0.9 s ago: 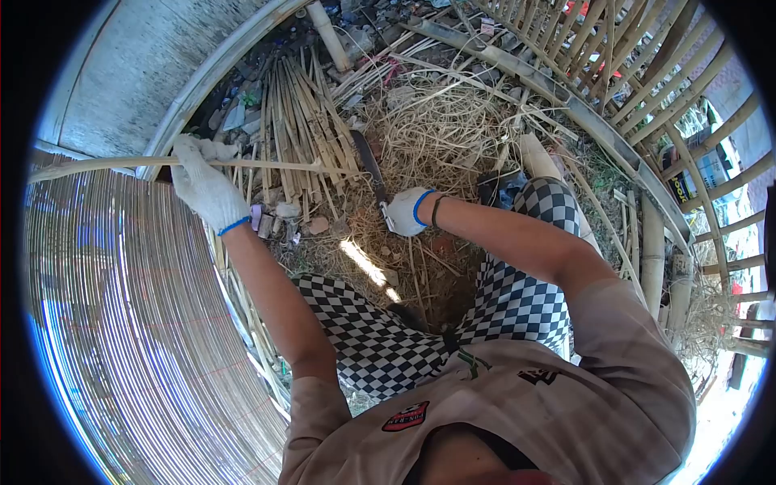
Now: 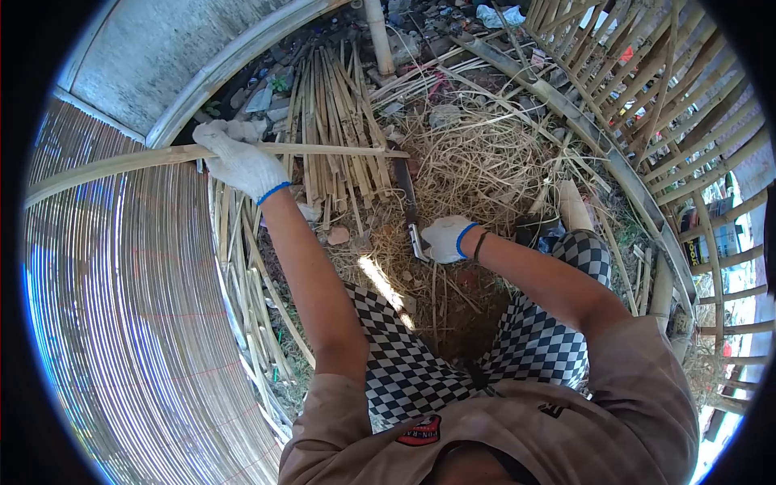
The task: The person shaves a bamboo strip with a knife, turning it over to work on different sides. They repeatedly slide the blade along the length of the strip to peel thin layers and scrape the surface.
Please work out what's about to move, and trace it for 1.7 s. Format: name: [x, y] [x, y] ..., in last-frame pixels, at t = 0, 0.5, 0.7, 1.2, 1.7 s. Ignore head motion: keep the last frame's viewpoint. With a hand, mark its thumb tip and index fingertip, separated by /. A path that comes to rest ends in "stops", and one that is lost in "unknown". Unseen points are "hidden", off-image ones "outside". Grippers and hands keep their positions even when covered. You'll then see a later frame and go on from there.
long pale bamboo strip: [209, 150] [184, 192] [181, 197] [175, 216] [176, 204]
long dark-bladed knife: [407, 204] [407, 204] [404, 200] [409, 195] [384, 199]
left hand: [196, 131]/[229, 125] [153, 212]/[188, 164] [155, 207]/[177, 167] [144, 228]/[169, 191] [155, 209]/[174, 191]
right hand: [433, 248]/[437, 246] [426, 251]/[438, 245] [404, 234]/[418, 225] [414, 232]/[422, 232] [379, 242]/[389, 242]

